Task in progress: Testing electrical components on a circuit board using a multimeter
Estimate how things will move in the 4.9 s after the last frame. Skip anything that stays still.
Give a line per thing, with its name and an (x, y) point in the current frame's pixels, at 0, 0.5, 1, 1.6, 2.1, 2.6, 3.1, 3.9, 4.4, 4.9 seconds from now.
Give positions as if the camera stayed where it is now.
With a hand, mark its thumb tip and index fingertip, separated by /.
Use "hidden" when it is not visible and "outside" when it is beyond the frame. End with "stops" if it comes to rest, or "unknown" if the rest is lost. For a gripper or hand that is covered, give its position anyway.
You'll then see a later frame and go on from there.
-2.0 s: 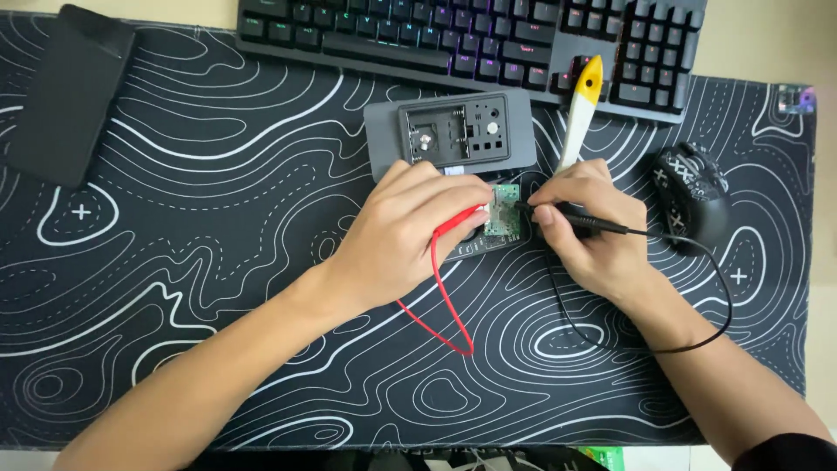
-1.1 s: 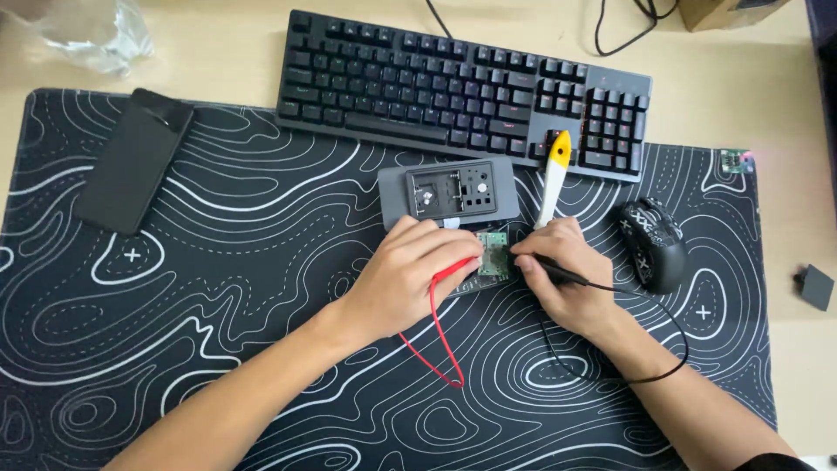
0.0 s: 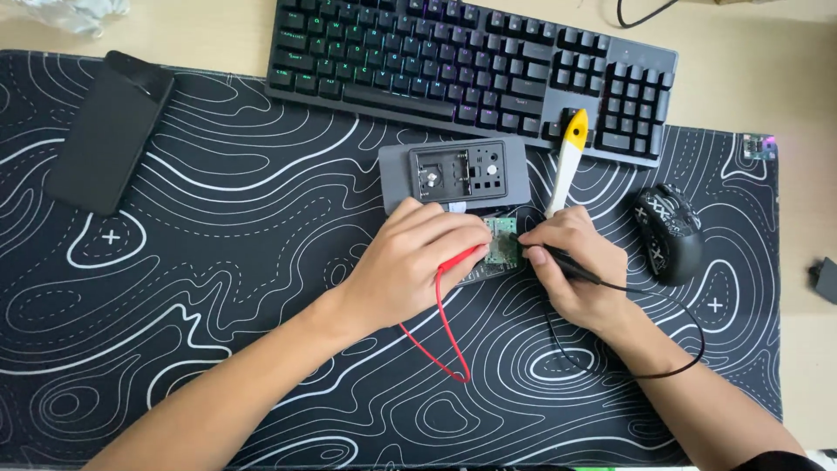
black multimeter probe: (562, 263) (560, 270) (555, 267) (557, 275) (569, 275) (561, 257) (562, 237) (560, 241) (567, 253) (570, 249)

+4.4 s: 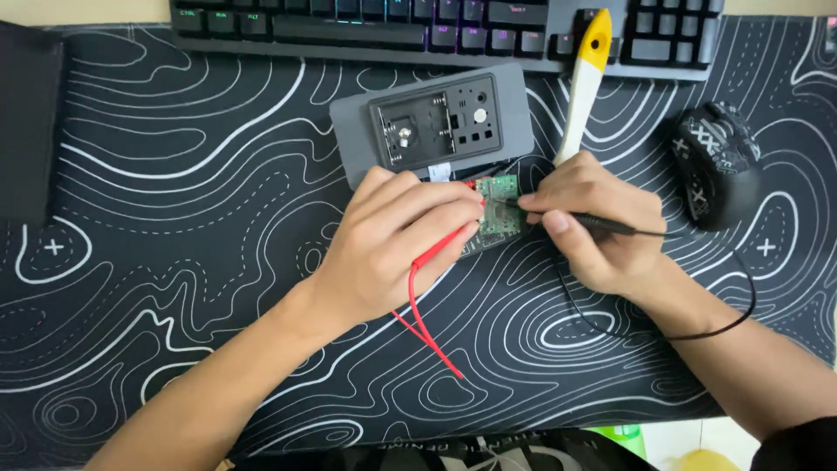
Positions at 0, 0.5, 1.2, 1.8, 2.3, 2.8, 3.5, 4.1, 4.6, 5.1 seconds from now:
red multimeter probe: (447, 239) (448, 243) (446, 253) (447, 253) (447, 255) (429, 246) (423, 263) (426, 252) stops
black multimeter probe: (581, 218) (584, 212) (583, 205) (583, 196) stops
left hand: (475, 219)/(477, 214) (476, 215)/(476, 216) (474, 222)/(476, 220) (467, 224)/(468, 229) (467, 227)/(470, 229) (457, 237)/(460, 226) (451, 240)/(458, 236) (451, 235)/(454, 231) (448, 232)/(449, 230) (444, 227)/(442, 226)
right hand: (552, 212)/(528, 203) (555, 205)/(535, 197) (558, 200)/(533, 188) (562, 188)/(537, 182) (558, 191)/(539, 184) (555, 186)/(539, 181) stops

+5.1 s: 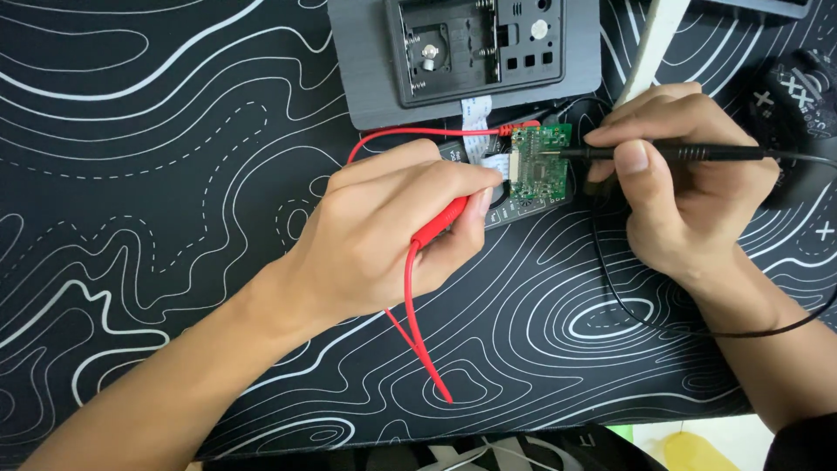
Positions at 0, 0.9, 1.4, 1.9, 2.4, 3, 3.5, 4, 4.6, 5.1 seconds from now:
red multimeter probe: (451, 213) (428, 192) (422, 202) (432, 196) (430, 214) (453, 215) (449, 218) (454, 216) (467, 212) (474, 220)
left hand: (486, 184)/(487, 181) (467, 173)/(471, 182) (463, 172)/(467, 180) (464, 169)/(463, 175) (482, 188)/(477, 193) (519, 178)/(503, 146) (480, 142)/(487, 146) (506, 151)/(485, 152) (507, 164)/(501, 164) (517, 229)/(515, 207)

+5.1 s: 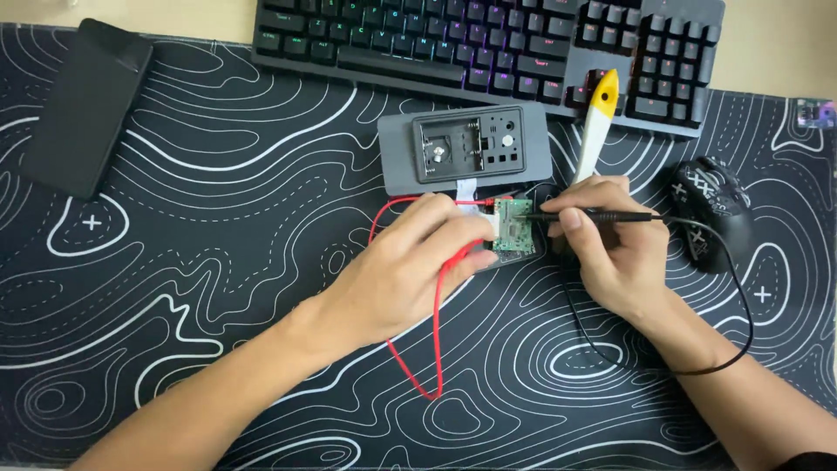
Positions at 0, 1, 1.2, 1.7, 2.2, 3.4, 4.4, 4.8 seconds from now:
red multimeter probe: (460, 251) (495, 211) (494, 208) (492, 225) (478, 214) stops
black multimeter probe: (594, 216) (590, 221) (589, 221) (588, 221) (586, 220) (572, 276) (575, 278) (580, 282)
left hand: (489, 259)/(486, 243) (509, 214)/(502, 210) (508, 207)/(502, 208) (518, 222)/(507, 220) (505, 222)/(502, 209) stops
right hand: (569, 210)/(550, 206) (564, 214)/(548, 206) (565, 215)/(549, 207) (562, 213)/(548, 204) (560, 214)/(545, 204) (538, 246)/(539, 264) (553, 265)/(538, 255) (557, 267)/(539, 260)

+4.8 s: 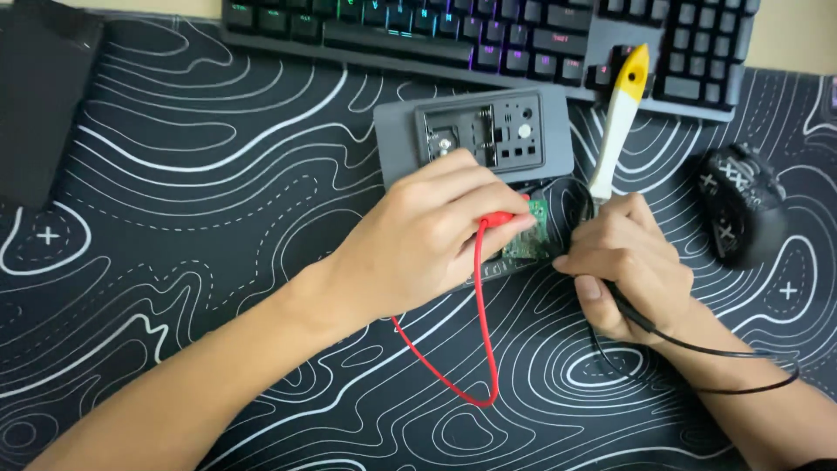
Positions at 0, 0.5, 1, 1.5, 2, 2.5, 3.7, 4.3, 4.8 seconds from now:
black multimeter probe: (612, 293) (624, 281) (616, 240) (621, 246) (619, 252) (623, 247) (618, 248) (617, 242) (620, 239)
right hand: (586, 277)/(562, 267) (600, 263)/(568, 255) (572, 242)/(581, 231) (577, 235)/(567, 219) (571, 239)/(556, 232) (573, 240)/(559, 231) (569, 244)/(554, 233) (568, 232)/(553, 222) (572, 231)/(558, 219)

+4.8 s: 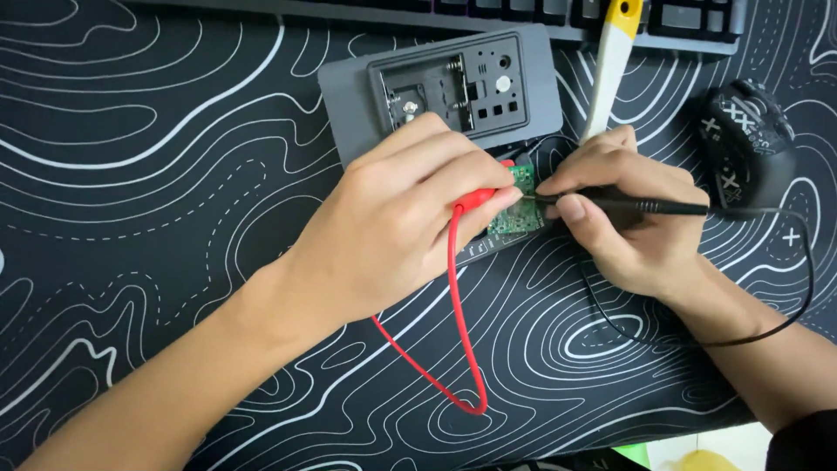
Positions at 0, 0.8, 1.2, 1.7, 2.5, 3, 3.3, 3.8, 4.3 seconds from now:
red multimeter probe: (479, 198) (477, 199) (470, 211) (470, 217) (474, 237) (486, 267) (493, 265) (494, 273) (484, 266)
black multimeter probe: (620, 204) (620, 213) (619, 214) (618, 214) (613, 236) (610, 248) (626, 250) (612, 263) (607, 232)
green circuit board: (514, 201) (514, 201) (514, 201) (514, 201) (514, 201) (515, 205) (518, 202) (523, 211) (516, 180)
left hand: (516, 193)/(505, 187) (503, 178)/(493, 184) (475, 146)/(472, 179) (478, 146)/(476, 182) (486, 177)/(482, 209) (516, 239)/(488, 243) (511, 231)/(483, 247) (523, 240)/(490, 248) (526, 235)/(504, 220)
right hand: (564, 198)/(547, 185) (563, 203)/(545, 198) (566, 208)/(558, 199) (570, 209)/(559, 197) (557, 222)/(548, 211) (551, 231)/(537, 212) (568, 235)/(547, 219) (560, 242)/(540, 232) (554, 215)/(541, 186)

